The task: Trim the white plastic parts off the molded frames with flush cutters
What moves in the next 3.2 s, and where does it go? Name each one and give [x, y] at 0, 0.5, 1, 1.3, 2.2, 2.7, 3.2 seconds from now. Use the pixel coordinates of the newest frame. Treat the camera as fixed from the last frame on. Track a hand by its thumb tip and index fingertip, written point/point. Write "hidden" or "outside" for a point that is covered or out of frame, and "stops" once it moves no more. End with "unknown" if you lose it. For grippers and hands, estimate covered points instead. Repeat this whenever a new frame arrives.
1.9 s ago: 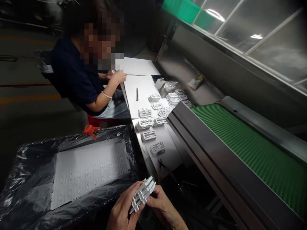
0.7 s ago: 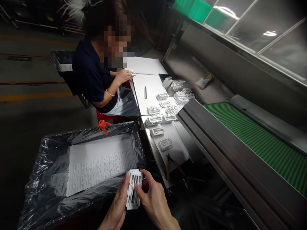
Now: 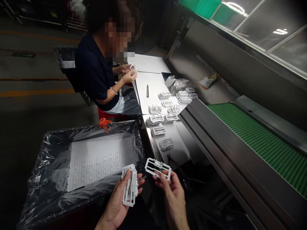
stack of white plastic frames: [130, 185] [136, 180] [143, 190] [144, 189] [148, 174] [161, 144] [156, 128]
left hand: [132, 171]/[136, 171] [137, 167]/[141, 169] [144, 170]/[142, 161] [144, 167]/[149, 166] [150, 169]/[146, 162] [164, 134]/[166, 136] [155, 129]/[157, 132]
right hand: [160, 174]/[158, 172] [145, 200]/[147, 170] [140, 204]/[142, 162] [142, 204]/[145, 161] [146, 184]/[151, 157] [157, 152]/[163, 130] [154, 131]/[166, 121]

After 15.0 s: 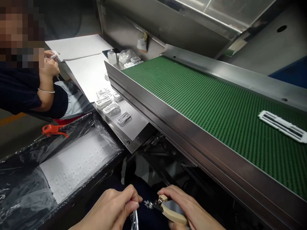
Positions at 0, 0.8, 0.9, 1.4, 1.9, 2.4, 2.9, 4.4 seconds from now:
flush cutters with beige handles: [166, 208] [162, 208] [162, 208] [161, 210] [169, 192] [163, 197] [162, 198] [144, 203]
white molded plastic frame: [135, 219] [136, 224] [136, 224] [135, 225] [131, 203] [132, 210] [132, 210] [130, 181]
left hand: [141, 200]/[143, 208] [140, 199]/[138, 212] [141, 199]/[138, 212] [142, 195]/[136, 208] [132, 179]/[148, 182] [137, 181]/[151, 208] [137, 180]/[149, 194] [128, 170]/[128, 166]
right hand: [173, 221]/[158, 195] [179, 220]/[161, 199] [179, 220]/[161, 198] [177, 218]/[174, 215] [172, 202]/[166, 189] [170, 207]/[161, 187] [167, 203]/[169, 201] [140, 210]/[147, 193]

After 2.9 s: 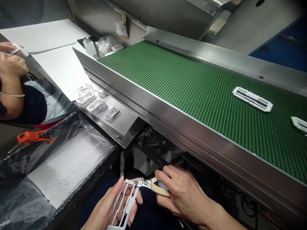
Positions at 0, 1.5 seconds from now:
flush cutters with beige handles: [155, 186] [138, 194]
white molded plastic frame: [124, 205] [121, 177]
left hand: [127, 175]/[142, 186] [117, 167]/[119, 162]
right hand: [160, 190]/[161, 188] [134, 201]/[140, 184]

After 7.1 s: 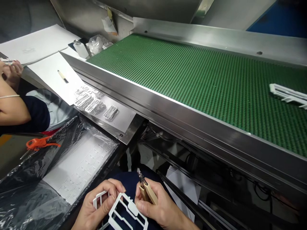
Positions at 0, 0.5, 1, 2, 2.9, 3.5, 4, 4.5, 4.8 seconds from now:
flush cutters with beige handles: [146, 188] [154, 205] [154, 206] [154, 208] [171, 175] [158, 182] [156, 184] [154, 180] [154, 181]
white molded plastic frame: [100, 206] [103, 219] [110, 211] [122, 198] [123, 196] [121, 200] stops
white molded plastic frame: [128, 215] [127, 224] [126, 225] [130, 219] [132, 201] [126, 199] stops
left hand: [115, 192]/[115, 201] [124, 211]/[120, 228] [132, 205]/[124, 220] [131, 205]/[128, 215] [135, 203]/[141, 183] [126, 170]/[142, 180] [124, 172]/[140, 194] [124, 168]/[140, 195] [125, 168]/[140, 199]
right hand: [135, 206]/[140, 199] [150, 214]/[147, 204] unknown

